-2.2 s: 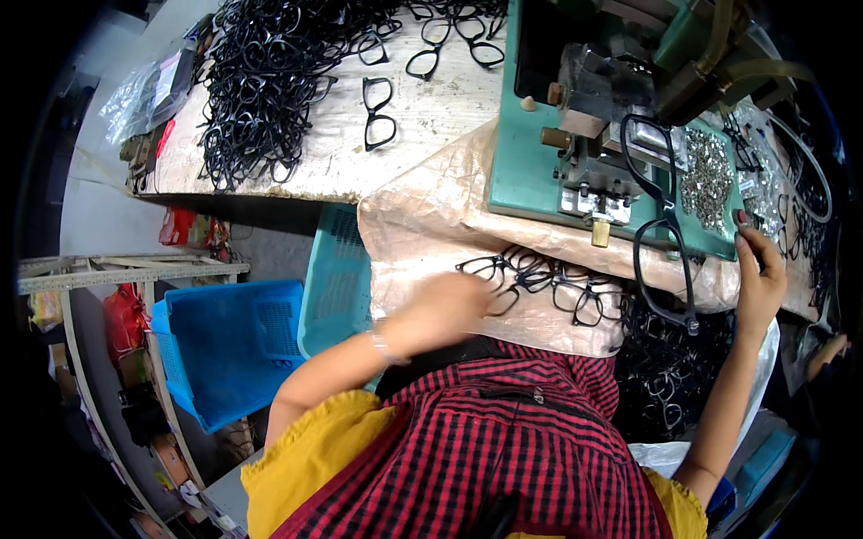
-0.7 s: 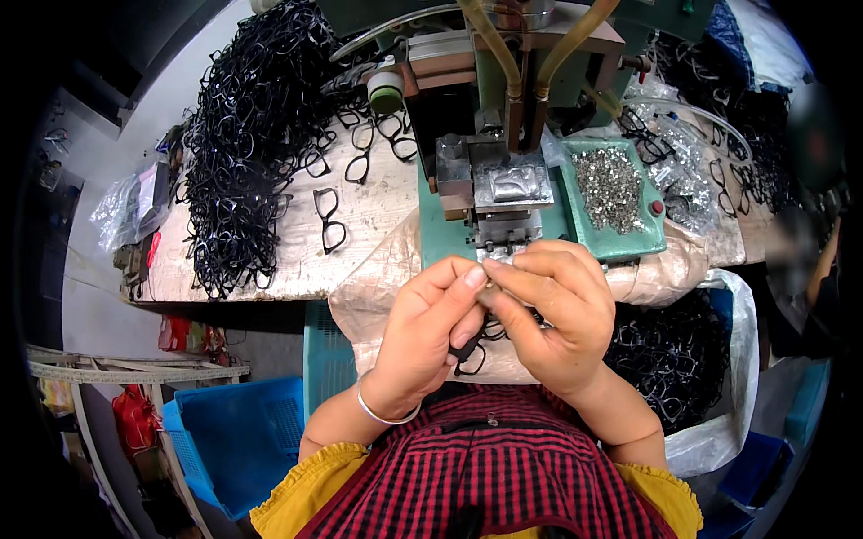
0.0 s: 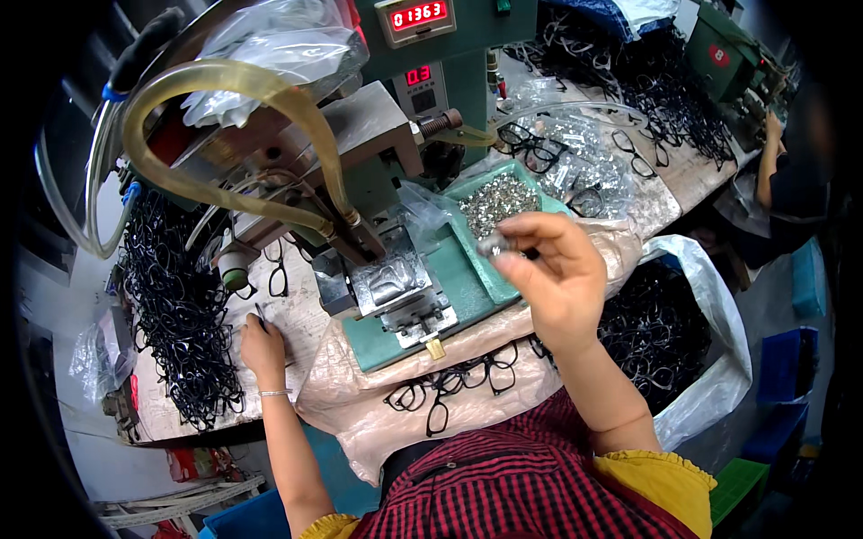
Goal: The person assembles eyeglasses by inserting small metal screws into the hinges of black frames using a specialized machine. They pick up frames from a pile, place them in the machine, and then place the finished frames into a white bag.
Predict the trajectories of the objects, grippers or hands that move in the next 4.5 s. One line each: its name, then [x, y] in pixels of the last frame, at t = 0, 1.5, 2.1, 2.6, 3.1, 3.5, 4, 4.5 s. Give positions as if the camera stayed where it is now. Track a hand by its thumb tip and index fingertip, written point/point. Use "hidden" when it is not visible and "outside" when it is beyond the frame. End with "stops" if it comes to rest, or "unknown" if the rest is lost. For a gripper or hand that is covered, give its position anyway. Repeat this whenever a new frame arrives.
black eyeglass frame: [262, 321] [419, 342] [418, 342] [418, 342] [418, 342] hidden hidden hidden
black eyeglass frame: hidden hidden hidden [243, 262] [274, 330] [185, 301] [186, 291] [406, 318]
left hand: [270, 321]/[257, 322] [409, 369]/[418, 356] [266, 272]/[268, 252] [253, 269]/[250, 267] [280, 317]/[276, 312] [210, 309]/[191, 282] [206, 295]/[191, 275] [424, 355]/[424, 339]
right hand: [496, 256]/[500, 222] [522, 207]/[525, 203] [514, 209]/[513, 195] [509, 222]/[508, 214] [417, 258]/[425, 211] [384, 267]/[396, 211] [390, 265]/[405, 200] [551, 236]/[557, 210]

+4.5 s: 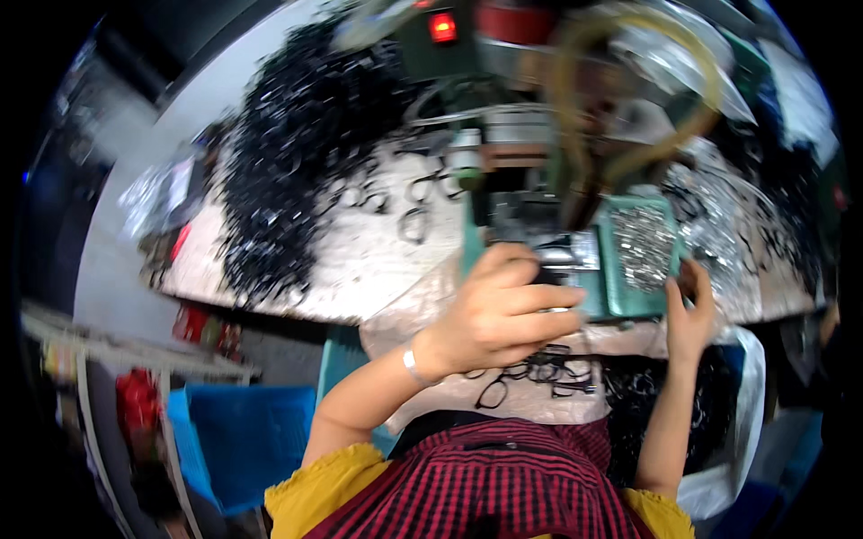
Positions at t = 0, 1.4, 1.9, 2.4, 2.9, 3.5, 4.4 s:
black eyeglass frame: [556, 290] [555, 320] [555, 320] hidden hidden hidden hidden
black eyeglass frame: [361, 199] [389, 193] [395, 207] [570, 313] [561, 320] stops
black eyeglass frame: [415, 209] [415, 209] [415, 209] [415, 209] [415, 209] [406, 258] [402, 170]
left hand: [559, 330]/[572, 315] [379, 188]/[387, 190] [380, 226]/[391, 192] [548, 328]/[558, 323] [420, 342]/[418, 324] [409, 242]/[407, 247] [402, 201]/[409, 178]
right hand: [671, 280]/[685, 260] [639, 274]/[643, 255] [572, 239]/[600, 191] [642, 259]/[648, 246] [678, 258]/[680, 253] [671, 298]/[675, 290] [571, 239]/[591, 198]

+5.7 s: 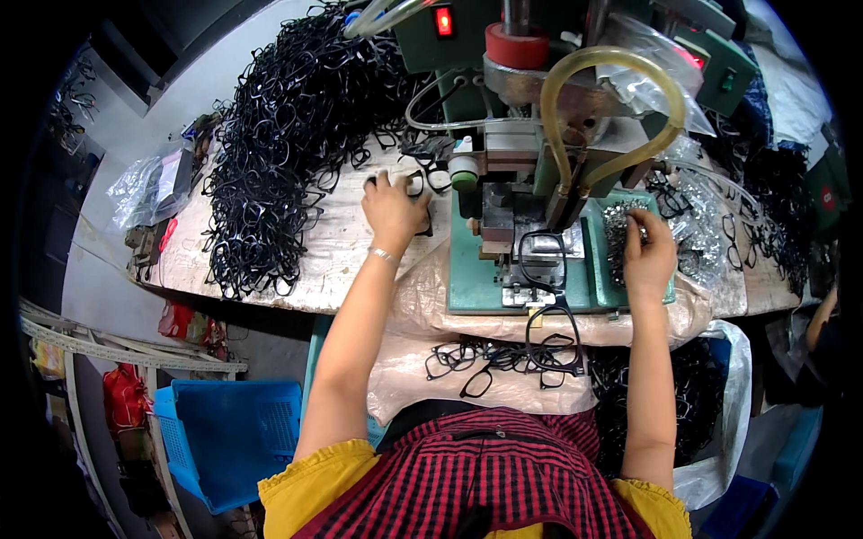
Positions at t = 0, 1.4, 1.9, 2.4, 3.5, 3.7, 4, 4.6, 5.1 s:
black eyeglass frame: [409, 186] [475, 244] [556, 305] [549, 302] [549, 302] [549, 302] hidden hidden hidden
black eyeglass frame: [422, 216] [422, 216] [422, 216] [405, 230] [392, 219] [437, 267] [564, 302] [557, 303] [551, 304]
left hand: [417, 189]/[405, 180] [484, 302]/[480, 286] [549, 319]/[561, 305] [394, 211]/[382, 205] [379, 219]/[391, 212] [425, 277]/[437, 251] [546, 323]/[557, 310] [495, 445]/[528, 459] [390, 173]/[404, 153]
right hand: [638, 226]/[639, 219] [578, 248]/[591, 206] [612, 243]/[615, 233] [654, 232]/[652, 225] [571, 229]/[594, 192] [564, 229]/[586, 185] [619, 243]/[625, 229] [669, 252]/[671, 245] [622, 229]/[623, 218]

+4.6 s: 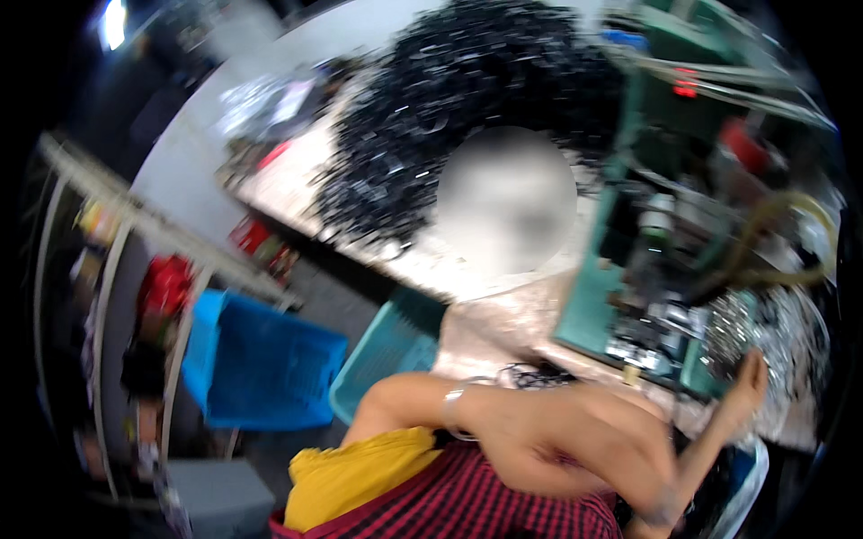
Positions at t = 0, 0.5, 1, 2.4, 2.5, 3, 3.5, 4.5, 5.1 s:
black eyeglass frame: hidden hidden [538, 187] [663, 366] [663, 366] [663, 366] [663, 366] hidden hidden
black eyeglass frame: [538, 237] [538, 237] [538, 237] [538, 237] [538, 237] [522, 237] [524, 222] [592, 212] [627, 364]
black eyeglass frame: [577, 232] [577, 232] [577, 232] [577, 232] [577, 232] [505, 217] [546, 242] [656, 275] [627, 444]
left hand: [605, 483]/[625, 502] [549, 183]/[568, 169] [545, 183]/[548, 175] [582, 358]/[601, 337] [520, 282]/[536, 260] [511, 250]/[530, 248] [540, 200]/[543, 214] [657, 190]/[664, 190] [674, 347]/[674, 378]
right hand: [748, 356]/[751, 349] [721, 319]/[726, 309] [714, 351]/[722, 341] [724, 332]/[731, 326] [730, 333]/[736, 329] [752, 367]/[751, 359] [720, 323]/[724, 312] [697, 301]/[721, 275] [733, 340]/[739, 339]

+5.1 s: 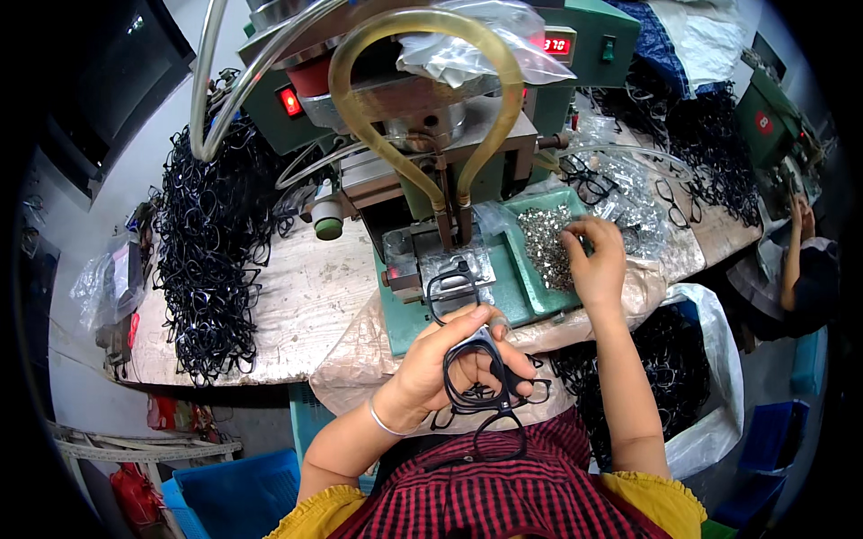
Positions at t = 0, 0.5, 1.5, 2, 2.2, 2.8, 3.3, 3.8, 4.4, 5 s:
black eyeglass frame: [492, 411] [485, 389] [316, 225] [281, 333] [320, 320] [472, 326] [468, 328] [468, 328] [468, 328] hidden
black eyeglass frame: hidden hidden hidden [343, 247] [343, 247] [343, 247] [343, 247] [343, 247] [340, 251] [304, 209]
left hand: [476, 303]/[496, 329] [475, 374]/[500, 361] [338, 216]/[339, 213] [304, 325]/[313, 291] [344, 292]/[358, 284] [457, 347]/[471, 334] [385, 235]/[375, 220] [406, 215]/[353, 199] [350, 256]/[338, 251] [310, 233]/[312, 214]
right hand: [569, 239]/[574, 233] [562, 232]/[561, 229] [560, 266]/[559, 255] [471, 253]/[487, 209] [472, 281]/[485, 217] [545, 246]/[547, 231] [573, 245]/[572, 237] [553, 225]/[555, 217] [479, 247]/[493, 207] [469, 252]/[495, 214]

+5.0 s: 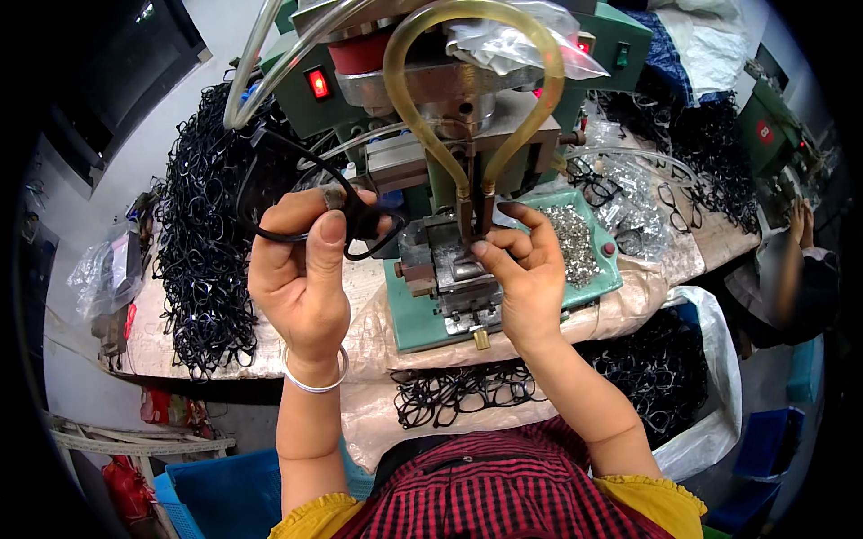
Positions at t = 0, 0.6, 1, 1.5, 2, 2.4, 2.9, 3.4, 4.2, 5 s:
black eyeglass frame: [324, 195] [495, 319] [488, 317] [481, 323] [481, 323] [481, 323] hidden hidden hidden hidden
black eyeglass frame: hidden hidden hidden hidden [277, 247] [329, 268] [305, 283] [471, 315] [532, 306] [532, 306]
left hand: [331, 219]/[332, 201] [481, 337]/[492, 324] [481, 340]/[498, 318] [358, 216]/[311, 195] [295, 246]/[285, 242] [334, 289]/[329, 294] [292, 288]/[297, 304] [521, 365]/[501, 362] [375, 231]/[358, 219] [400, 239]/[380, 231]
right hand: [480, 247]/[504, 211] [578, 268]/[588, 261] [574, 230]/[579, 226] [568, 233]/[565, 223] [563, 249]/[563, 240] [496, 245]/[506, 209] [478, 256]/[492, 206] [586, 235]/[588, 217] [573, 231]/[573, 228] [572, 245]/[573, 234]

